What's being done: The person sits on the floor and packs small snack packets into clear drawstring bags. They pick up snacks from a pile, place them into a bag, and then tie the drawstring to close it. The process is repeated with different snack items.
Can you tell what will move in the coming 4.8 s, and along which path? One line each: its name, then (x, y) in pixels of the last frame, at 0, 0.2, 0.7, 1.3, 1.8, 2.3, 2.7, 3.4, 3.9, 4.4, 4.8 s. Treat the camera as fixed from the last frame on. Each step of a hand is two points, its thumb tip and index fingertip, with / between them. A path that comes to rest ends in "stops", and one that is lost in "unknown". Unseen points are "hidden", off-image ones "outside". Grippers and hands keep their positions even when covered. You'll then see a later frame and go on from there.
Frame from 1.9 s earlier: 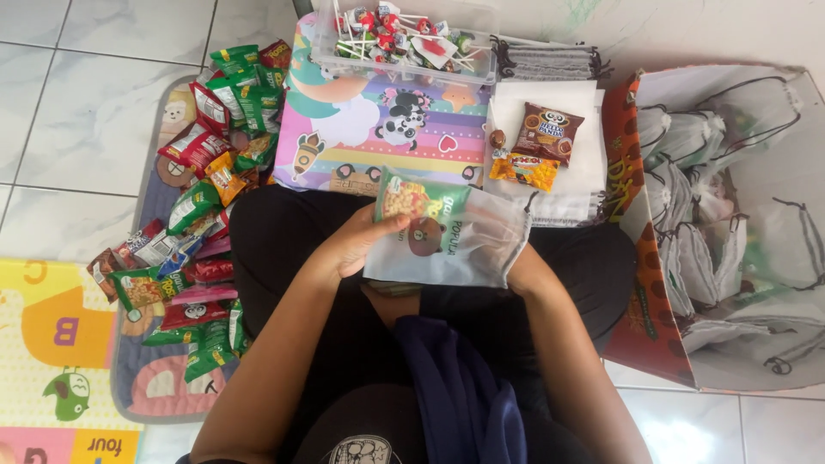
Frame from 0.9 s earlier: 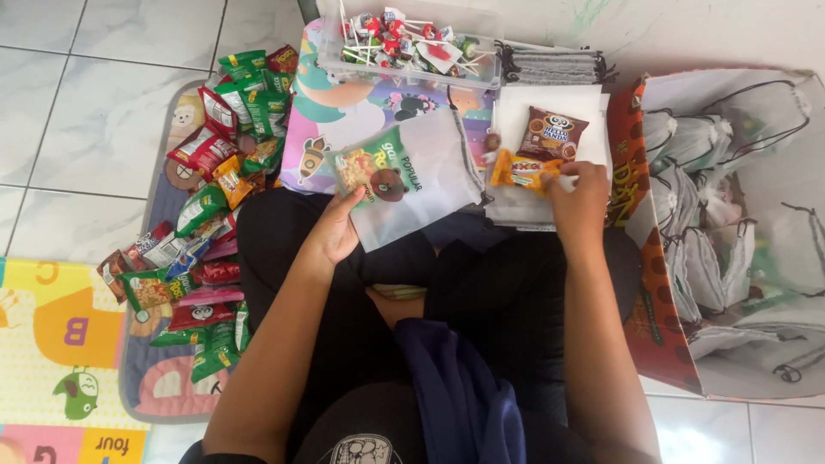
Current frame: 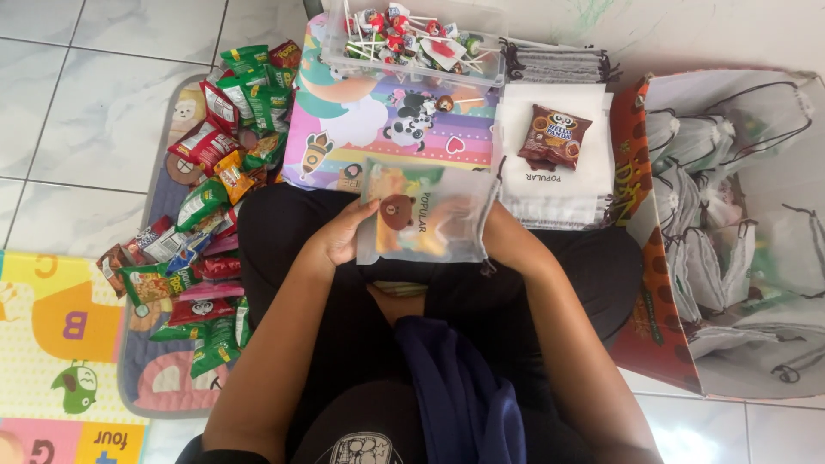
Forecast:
translucent drawstring bag with bear print: (428, 214) (428, 216) (430, 227) (434, 223) (442, 205) (423, 223) (421, 189) (420, 187) (425, 196) (432, 208) (436, 214)
green Garuda Rosta packet: (404, 196) (404, 198) (409, 205) (408, 203) (410, 195) (389, 224) (394, 210) (392, 206) (397, 214) (403, 225) (404, 234)
small orange snack packet: (412, 237) (411, 240) (396, 255) (394, 252) (421, 240) (406, 169) (384, 154) (382, 153) (391, 160) (395, 177) hidden
brown panda snack packet: (554, 137) (554, 137) (554, 137) (554, 137) (554, 137) (554, 137) (555, 135) (552, 120) (461, 193) (430, 203) (411, 203)
left hand: (383, 201)/(390, 199) (386, 203)/(394, 200) (391, 214)/(397, 203) (392, 215)/(398, 203) (384, 203)/(401, 198) (350, 181)/(392, 188) (366, 192)/(380, 185) (357, 173)/(382, 177) (365, 183)/(388, 187) (379, 187)/(404, 196) (375, 194)/(401, 207)
right hand: (448, 223)/(446, 201) (445, 234)/(441, 213) (437, 256)/(429, 238) (443, 243)/(430, 228) (486, 186)/(473, 164) (482, 277)/(455, 277) (575, 145)/(570, 117) (566, 138)/(576, 116) (492, 200)/(492, 182) (456, 202)/(455, 180) (431, 208)/(427, 189)

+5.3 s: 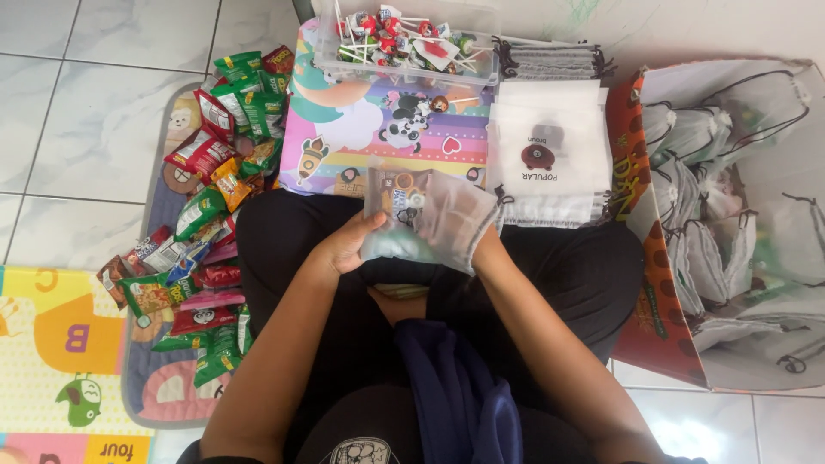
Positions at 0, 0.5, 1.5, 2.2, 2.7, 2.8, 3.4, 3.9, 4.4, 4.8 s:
translucent drawstring bag with bear print: (429, 217) (420, 197) (413, 183) (411, 191) (408, 192) (409, 196) (413, 179) (446, 119) (449, 171) (447, 172)
green Garuda Rosta packet: (400, 238) (396, 220) (389, 213) (389, 219) (389, 220) (392, 223) (389, 214) (428, 178) (467, 144) (466, 144)
brown panda snack packet: (404, 201) (386, 183) (370, 178) (375, 179) (379, 180) (381, 184) (371, 180) hidden hidden hidden
brown lollipop: (442, 103) (442, 103) (512, 105) hidden hidden hidden hidden hidden hidden hidden
left hand: (384, 213)/(394, 213) (373, 199)/(384, 194) (364, 187)/(370, 183) (364, 195)/(368, 192) (370, 190)/(375, 185) (374, 191)/(377, 185) (363, 193)/(371, 181) (384, 193)/(331, 128) (406, 233)/(438, 190) (411, 229)/(437, 189)
right hand: (411, 203)/(402, 187) (465, 177)/(450, 165) (506, 111)/(507, 91) (447, 207)/(434, 190) (439, 213)/(451, 223) (440, 220)/(452, 232) (451, 192)/(492, 126) (484, 165)/(466, 124) (471, 220)/(447, 190) (470, 219)/(445, 190)

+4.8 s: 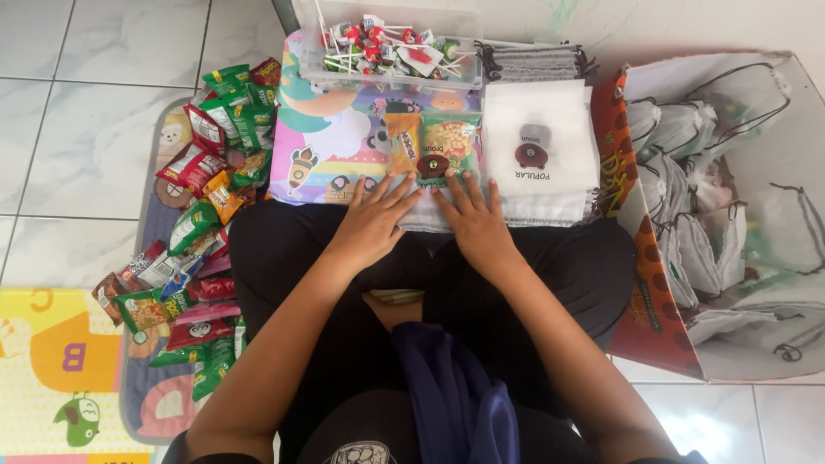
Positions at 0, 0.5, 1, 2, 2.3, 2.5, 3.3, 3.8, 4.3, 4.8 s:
translucent drawstring bag with bear print: (434, 173) (434, 169) (435, 170) (434, 162) (435, 160) (438, 172) (587, 207) (799, 218) (788, 223) (771, 229)
green Garuda Rosta packet: (451, 144) (452, 141) (452, 138) (450, 138) (452, 137) (453, 155) (688, 209) (778, 230) hidden hidden
left hand: (401, 230)/(425, 190) (394, 244)/(389, 206) (390, 221)/(381, 212) (402, 212)/(430, 180) (408, 198)/(428, 180) (413, 183)/(411, 181) (393, 197)/(416, 173) (364, 189)/(377, 177) (357, 192)/(371, 179) (329, 184)/(338, 166)
right hand: (459, 218)/(433, 191) (463, 243)/(460, 217) (475, 238)/(480, 243) (444, 211)/(426, 178) (441, 227)/(436, 168) (452, 251)/(448, 173) (634, 226)/(618, 213) (792, 241)/(814, 239) (765, 242)/(796, 219) (538, 207)/(539, 161)

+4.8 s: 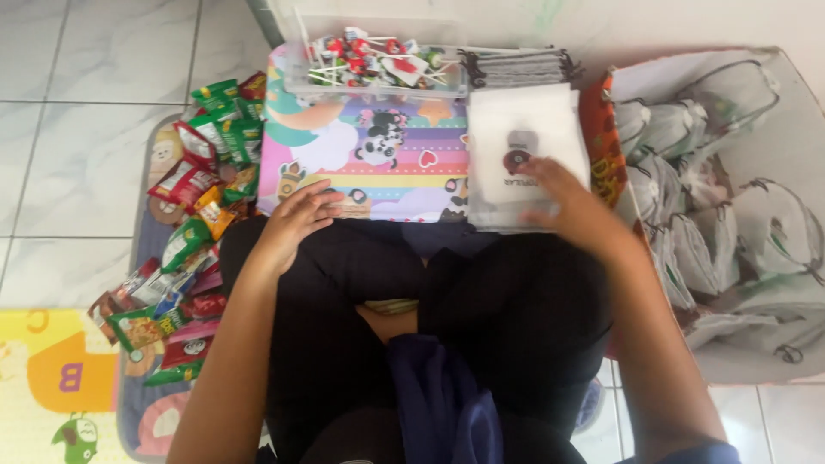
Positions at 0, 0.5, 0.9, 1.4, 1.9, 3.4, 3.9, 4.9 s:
translucent drawstring bag with bear print: (526, 152) (486, 153) (399, 176) (398, 160) stops
green Garuda Rosta packet: (241, 186) (241, 186) (241, 186) (241, 186) (246, 159) (181, 163) (379, 225) (405, 231)
left hand: (318, 200)/(327, 181) (324, 202)/(328, 179) (324, 204)/(327, 180) (309, 198)/(310, 172) (250, 159)/(248, 142) (178, 145)/(156, 166) (365, 214)/(360, 200) (397, 216)/(384, 209)
right hand: (529, 217)/(528, 170) (496, 182)/(496, 165) (394, 245)/(392, 190) (384, 215)/(390, 171) (387, 208)/(390, 170) (417, 181)/(407, 159) (392, 220)/(384, 201) (403, 234)/(419, 226)

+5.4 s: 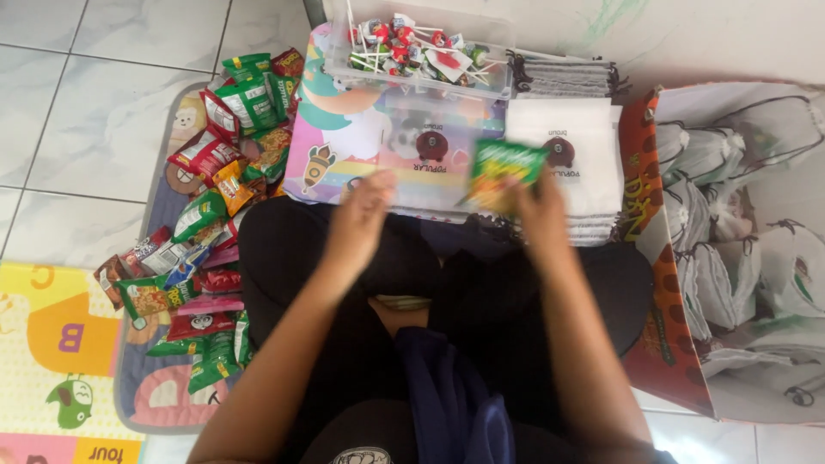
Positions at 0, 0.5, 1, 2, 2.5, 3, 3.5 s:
green Garuda Rosta packet: (504, 177) (562, 157) stops
green snack packet with white label: (200, 215) (200, 215) (202, 211) (183, 218) (186, 218) (187, 216) (180, 177)
green Garuda Rosta packet: (152, 295) (152, 295) (152, 295) (208, 222) (216, 194) (213, 185) (220, 180)
small red-brown snack packet: (111, 280) (111, 280) (111, 280) (115, 263) (154, 251) (148, 246) hidden
blue and white snack packet: (182, 272) (182, 272) (182, 272) (182, 272) (210, 270) (208, 249) (208, 249)
left hand: (383, 186)/(390, 178) (194, 170)/(191, 158) (212, 214)/(178, 208) (157, 253)/(130, 270) (219, 248)/(203, 246) (161, 246)/(114, 256) (235, 209)/(204, 202)
right hand: (494, 180)/(516, 161) (566, 148)/(600, 133) (570, 145)/(594, 135) stops

